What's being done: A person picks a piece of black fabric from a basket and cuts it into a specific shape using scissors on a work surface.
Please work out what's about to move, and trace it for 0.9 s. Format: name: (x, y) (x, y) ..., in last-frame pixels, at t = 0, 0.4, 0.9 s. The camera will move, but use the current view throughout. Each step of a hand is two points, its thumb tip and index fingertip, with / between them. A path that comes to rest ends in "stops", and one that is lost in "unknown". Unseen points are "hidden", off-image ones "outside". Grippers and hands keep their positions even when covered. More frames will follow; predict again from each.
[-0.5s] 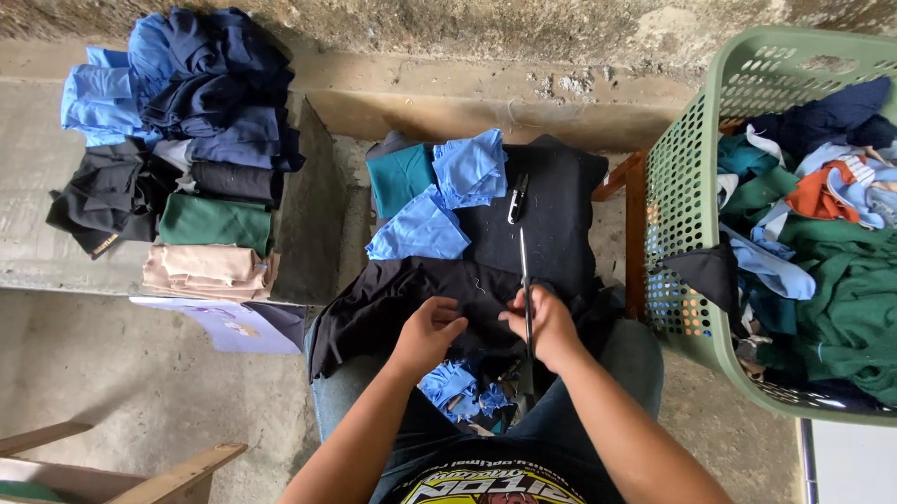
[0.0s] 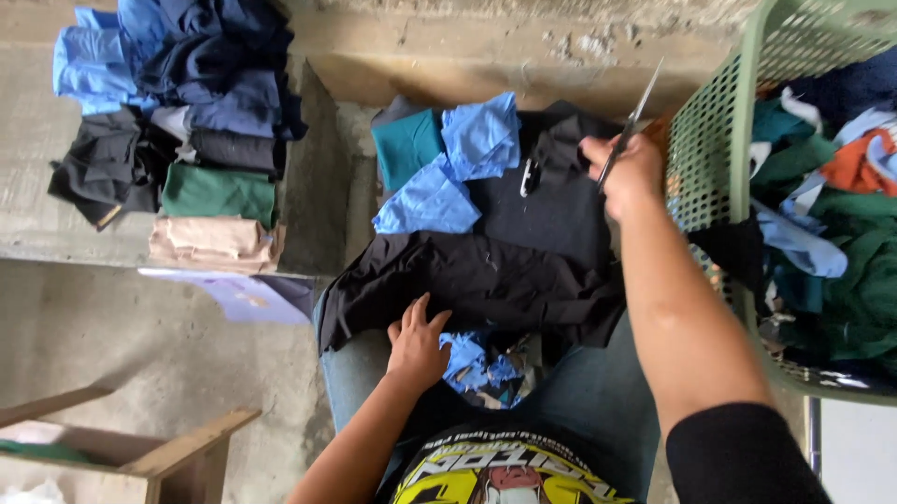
black-handled scissors: (626, 130) (568, 255) (603, 279)
left hand: (448, 344)/(446, 314) (434, 319)/(436, 289) (369, 267)/(370, 270)
right hand: (583, 142)/(599, 147) (546, 279)/(574, 270) (580, 287)/(596, 280)

